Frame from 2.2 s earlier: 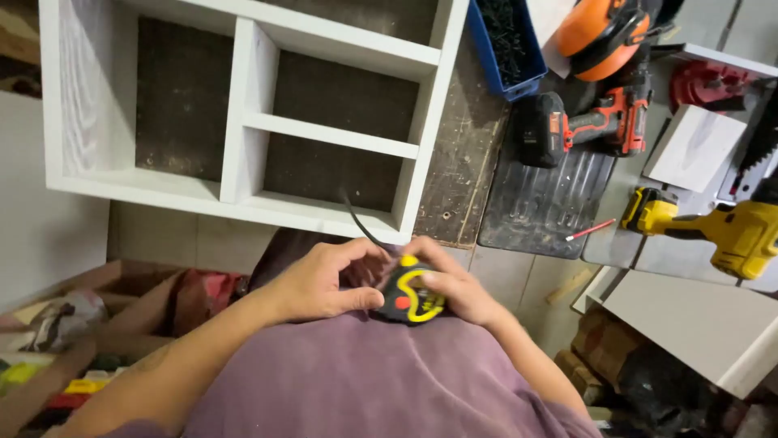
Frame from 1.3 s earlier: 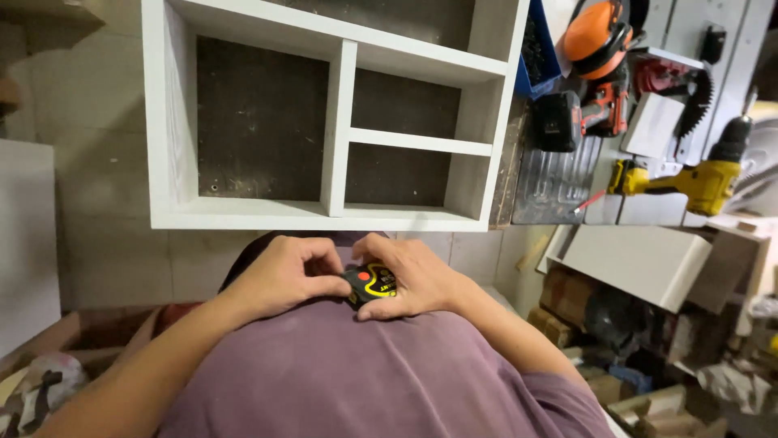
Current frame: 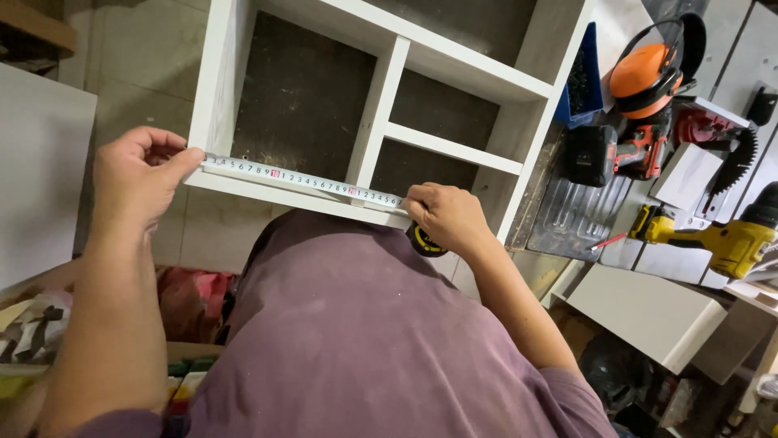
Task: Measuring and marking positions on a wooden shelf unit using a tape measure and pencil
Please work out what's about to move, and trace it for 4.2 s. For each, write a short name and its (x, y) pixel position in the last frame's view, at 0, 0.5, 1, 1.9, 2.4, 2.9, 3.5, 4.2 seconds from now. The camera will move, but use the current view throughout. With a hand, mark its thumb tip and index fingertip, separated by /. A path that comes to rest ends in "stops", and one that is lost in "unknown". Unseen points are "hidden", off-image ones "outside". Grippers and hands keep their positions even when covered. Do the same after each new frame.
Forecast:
black and yellow tape measure: (425, 237) (425, 240) (424, 241) (453, 133) (454, 131) (466, 153) (501, 247) (541, 189)
left hand: (198, 154)/(188, 149) (202, 153)/(190, 145) (204, 151)/(190, 141) outside/(208, 4) (222, 3)/(214, 6) (210, 7)/(209, 9) (405, 215)/(408, 196) (439, 215)/(435, 211)
right hand: (412, 200)/(412, 214) (415, 203)/(418, 217) (416, 203)/(418, 219) (440, 90)/(442, 106) (442, 86)/(445, 104) (440, 111)/(450, 124) (509, 208)/(505, 220) (589, 192)/(574, 196)

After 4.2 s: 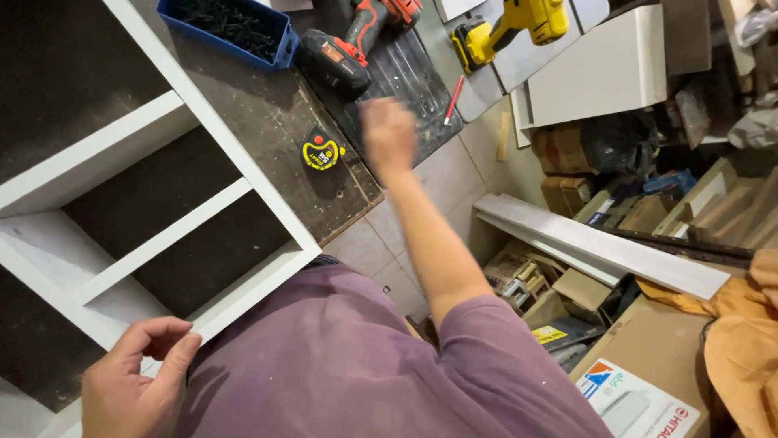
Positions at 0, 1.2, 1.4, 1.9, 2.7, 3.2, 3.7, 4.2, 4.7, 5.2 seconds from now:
red pencil: (453, 100) (8, 226) (33, 173) (53, 168) (46, 167) (42, 165) stops
left hand: (193, 335)/(190, 332) outside outside outside outside outside outside outside stops
right hand: (369, 104)/(369, 115) (160, 183)/(127, 129) (182, 177)/(155, 130) (191, 167)/(164, 118) stops

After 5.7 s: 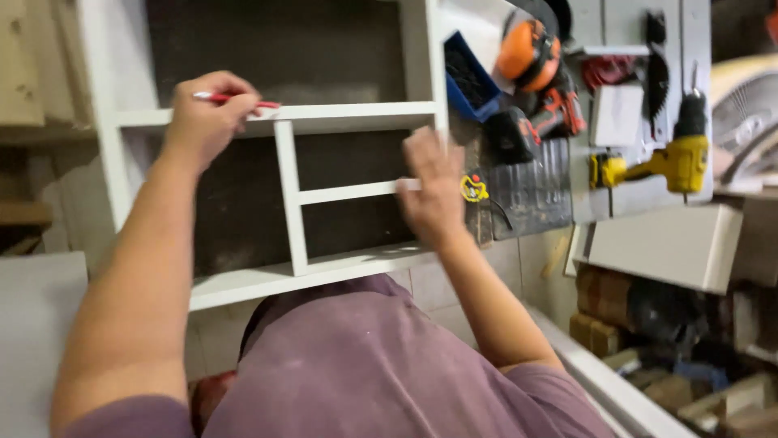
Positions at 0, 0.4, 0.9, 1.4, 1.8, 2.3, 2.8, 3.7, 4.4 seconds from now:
red pencil: (237, 100) (353, 114) (463, 146) (458, 153) (457, 152) (459, 152) (456, 154) (472, 149) (470, 153)
left hand: (253, 99)/(256, 102) (371, 126)/(374, 121) (467, 159)/(468, 158) (462, 165)/(462, 168) (459, 166)/(459, 166) (460, 164)/(460, 167) (458, 166)/(458, 167) (471, 163)/(467, 165) (467, 168)/(464, 169)
right hand: (400, 183)/(408, 141) (372, 235)/(385, 189) (385, 233)/(397, 187) (387, 231)/(396, 186) (385, 230)/(397, 187) (394, 228)/(403, 185) (394, 227)/(403, 186) (400, 226)/(408, 189) (396, 227)/(411, 187)

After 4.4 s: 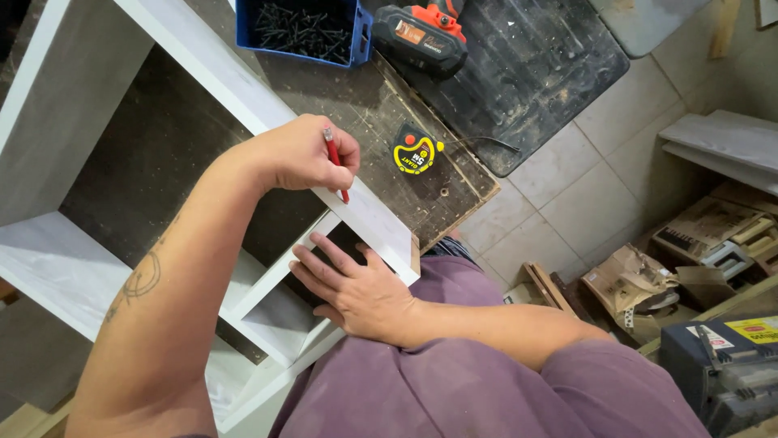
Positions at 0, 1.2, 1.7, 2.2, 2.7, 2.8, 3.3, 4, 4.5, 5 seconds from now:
red pencil: (336, 164) (95, 295) (100, 278) (114, 263) (119, 262) (120, 261) (120, 257) outside outside (264, 429)
left hand: (344, 185)/(343, 190) (117, 284)/(119, 284) (118, 270)/(115, 277) (132, 258)/(127, 265) (136, 255)/(132, 265) (136, 255)/(134, 264) (137, 252)/(137, 258) (146, 414)/(146, 415) outside (272, 419)/(273, 419)
right hand: (310, 309)/(292, 265) (309, 314)/(284, 273) (312, 309)/(286, 271) (341, 297)/(331, 261) (385, 299)/(386, 261) (387, 299)/(385, 260) (349, 296)/(340, 260) (317, 308)/(291, 270) outside outside

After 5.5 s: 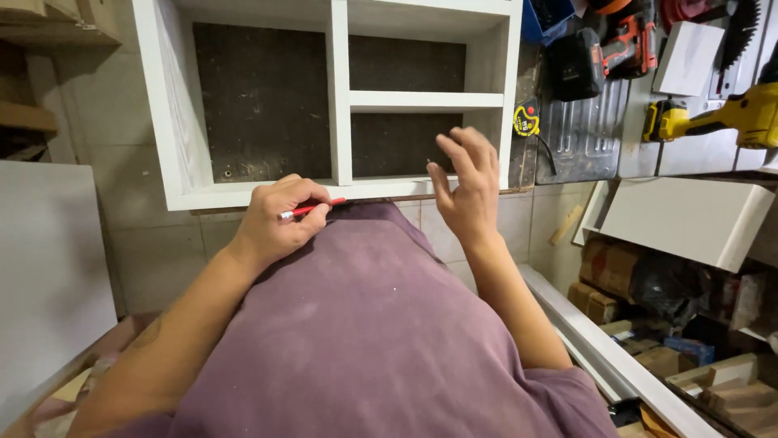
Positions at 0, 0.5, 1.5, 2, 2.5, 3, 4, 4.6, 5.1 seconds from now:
red pencil: (311, 208) (311, 206) (310, 205) (308, 208) (306, 238) (326, 243) (323, 243) (131, 370) (174, 260)
left hand: (326, 203)/(327, 206) (327, 204)/(327, 205) (327, 201)/(328, 202) (324, 203)/(326, 206) (324, 220)/(322, 228) (330, 228)/(332, 243) (329, 226)/(330, 240) (143, 386)/(128, 370) (187, 224)/(183, 235)
right hand: (429, 163)/(438, 138) (453, 140)/(477, 103) (453, 139)/(476, 102) (454, 140)/(476, 102) (434, 200)/(433, 170) (440, 207)/(441, 181) (439, 205)/(444, 177) (431, 205)/(441, 177) (425, 204)/(433, 185)

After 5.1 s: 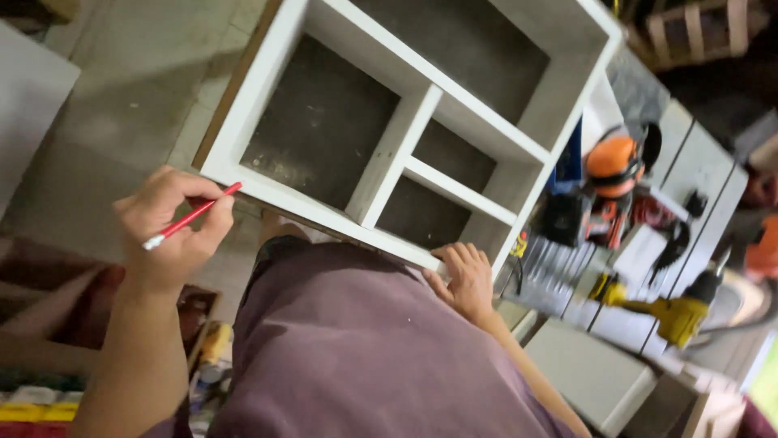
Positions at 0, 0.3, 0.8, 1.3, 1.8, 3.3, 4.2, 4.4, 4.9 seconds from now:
red pencil: (192, 215) (242, 150) (290, 159) (286, 153) (290, 155) (294, 164) (295, 143) (290, 168) (291, 166)
left hand: (223, 188)/(216, 197) (269, 139)/(265, 144) (304, 165)/(302, 161) (304, 153)/(300, 148) (301, 157)/(300, 152) (323, 159)/(297, 165) (315, 165)/(301, 151) (317, 166)/(285, 178) (314, 167)/(287, 177)
right hand: (425, 270)/(434, 256) (416, 263)/(434, 249) (419, 261)/(437, 249) (424, 266)/(440, 250) (420, 268)/(434, 257) (416, 265)/(431, 240) stops

